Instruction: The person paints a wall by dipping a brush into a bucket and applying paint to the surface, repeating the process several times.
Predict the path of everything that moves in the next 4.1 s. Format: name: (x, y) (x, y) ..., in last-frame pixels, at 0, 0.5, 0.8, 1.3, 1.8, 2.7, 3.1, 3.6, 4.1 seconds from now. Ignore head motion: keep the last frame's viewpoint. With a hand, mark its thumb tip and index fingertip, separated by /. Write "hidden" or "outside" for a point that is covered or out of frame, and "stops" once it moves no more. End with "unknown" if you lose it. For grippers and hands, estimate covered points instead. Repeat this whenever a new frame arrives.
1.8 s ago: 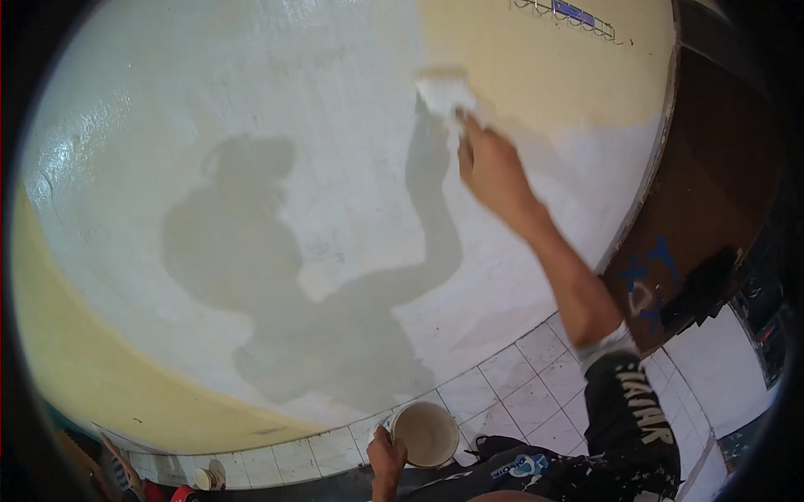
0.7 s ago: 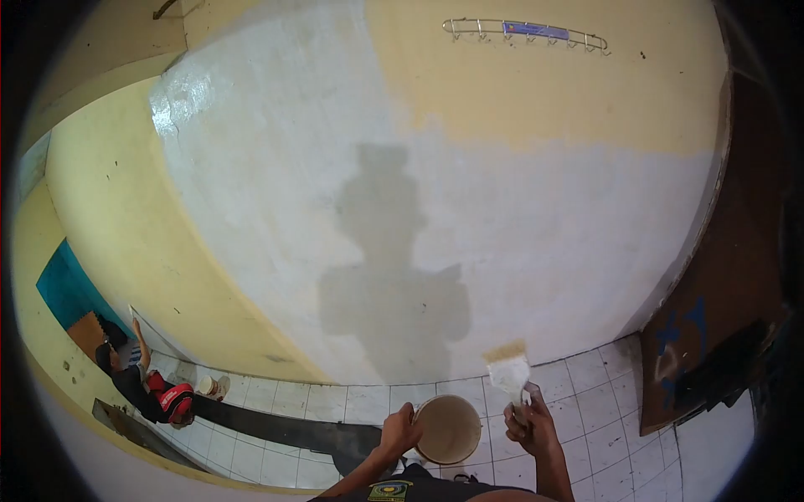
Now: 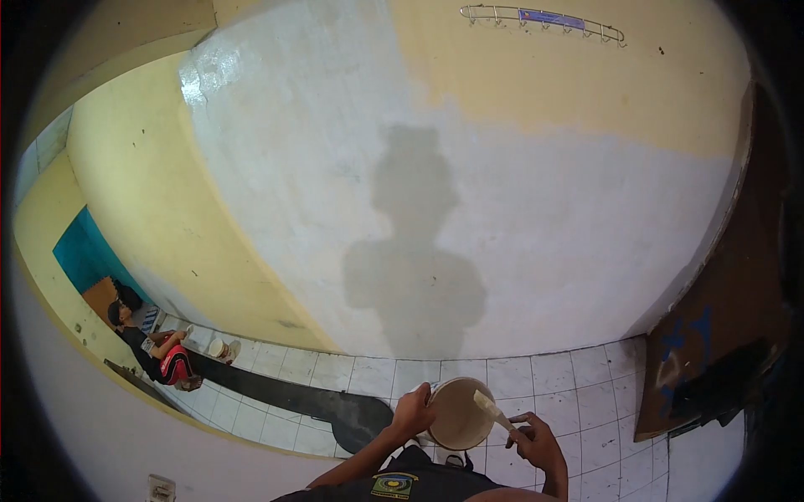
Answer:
white paintbrush: (494, 412) (481, 415) (472, 420) (457, 422) (454, 426) (474, 400) (456, 358) (412, 180) (364, 14)
small white paint bucket: (460, 413) (453, 415) (455, 416) (460, 418) (459, 419) (443, 390) (415, 356) (378, 315) (352, 317)
left hand: (434, 403)/(426, 399) (429, 404)/(421, 399) (430, 402)/(422, 398) (436, 406)/(431, 401) (439, 406)/(434, 401) (414, 384)/(405, 384) (386, 350)/(379, 352) (359, 310)/(353, 309) (335, 310)/(330, 312)
right hand: (511, 434)/(510, 425) (500, 435)/(501, 425) (490, 436)/(490, 427) (473, 434)/(467, 427) (467, 434)/(465, 431) (498, 412)/(487, 416) (472, 370)/(458, 370) (427, 205)/(424, 203) (374, 29)/(385, 20)

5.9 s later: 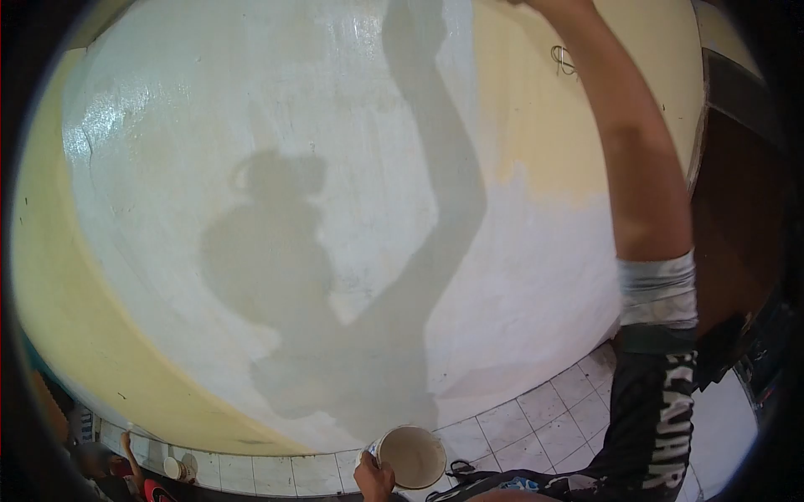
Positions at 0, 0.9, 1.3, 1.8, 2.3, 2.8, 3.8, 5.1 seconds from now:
white paintbrush: hidden (470, 155) (465, 234) (457, 307) (415, 98) (438, 251) (438, 253) (442, 287)
small white paint bucket: (410, 458) (416, 459) (416, 464) (414, 464) (415, 468) (408, 465) (410, 469) (409, 475)
left hand: (382, 461)/(375, 460) (391, 464)/(381, 465) (390, 468)/(382, 469) (389, 468)/(380, 469) (389, 470)/(381, 472) (383, 469)/(375, 470) (385, 474)/(377, 476) (384, 479)/(376, 481)
right hand: outside (499, 139)/(498, 129) (485, 70)/(485, 51) (477, 322)/(474, 307) (460, 105)/(461, 101) (454, 291)/(453, 269) (451, 297)/(450, 268) (456, 316)/(453, 300)

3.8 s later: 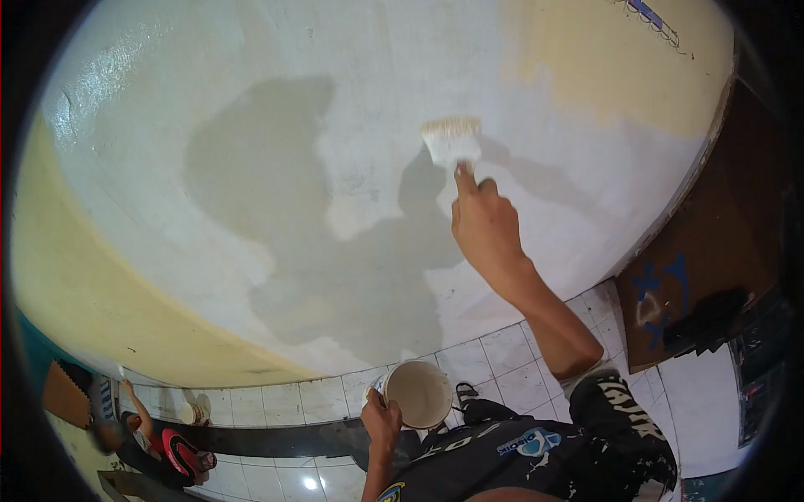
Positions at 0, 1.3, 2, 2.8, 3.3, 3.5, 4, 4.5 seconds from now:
white paintbrush: (455, 146) (458, 184) (489, 138) (523, 86) (535, 92) (523, 246) (608, 394) (627, 408)
small white paint bucket: (416, 394) (415, 401) (421, 407) (434, 406) (462, 419) (486, 428) (547, 448) (596, 446)
left hand: (390, 401)/(382, 403) (389, 406)/(382, 408) (393, 412)/(385, 413) (406, 410)/(399, 410) (433, 430)/(426, 432) (459, 442)/(451, 445) (524, 463)/(516, 470) (576, 455)/(567, 458)
right hand: (468, 195)/(468, 162) (474, 218)/(470, 200) (473, 15)/outside (553, 95)/(554, 87) (538, 146)/(538, 115) (538, 264)/(536, 257) (621, 403)/(616, 403) (639, 420)/(635, 415)

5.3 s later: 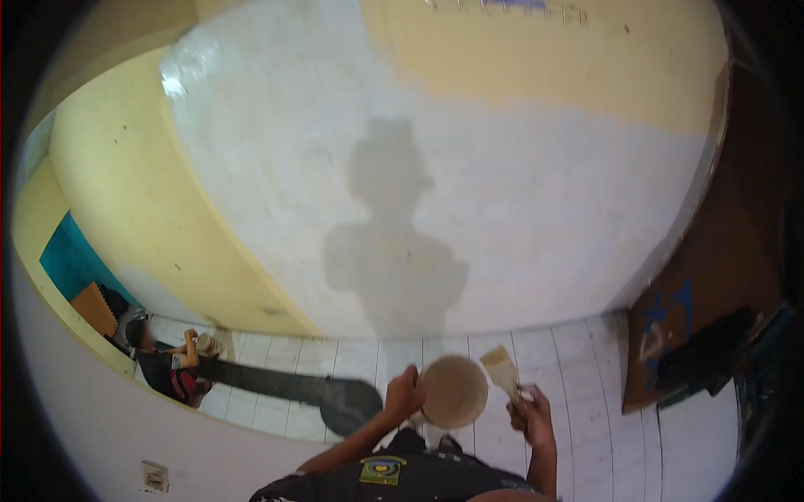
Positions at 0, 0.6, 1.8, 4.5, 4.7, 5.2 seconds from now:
white paintbrush: (502, 373) (444, 393) (419, 332) hidden (295, 52) (276, 39)
small white paint bucket: (451, 392) (446, 383) (393, 324) (310, 277) stops
left hand: (424, 382)/(414, 379) (419, 368)/(415, 364) (367, 318)/(360, 318) (295, 272)/(296, 271) stops
right hand: (520, 397)/(516, 390) (463, 406)/(455, 395) (444, 344)/(437, 347) outside (301, 63)/(308, 58) (277, 25)/(283, 23)

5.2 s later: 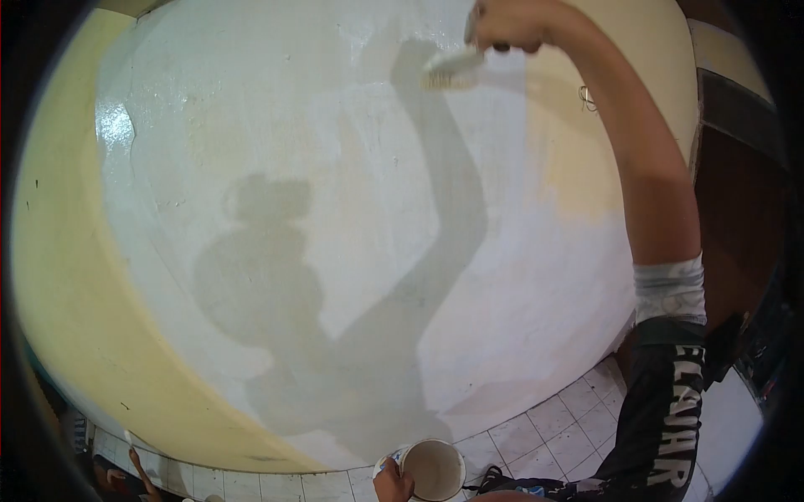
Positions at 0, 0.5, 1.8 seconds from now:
white paintbrush: (456, 67) hidden (498, 34)
right hand: (493, 40)/(495, 43) outside (509, 37)/(513, 31)

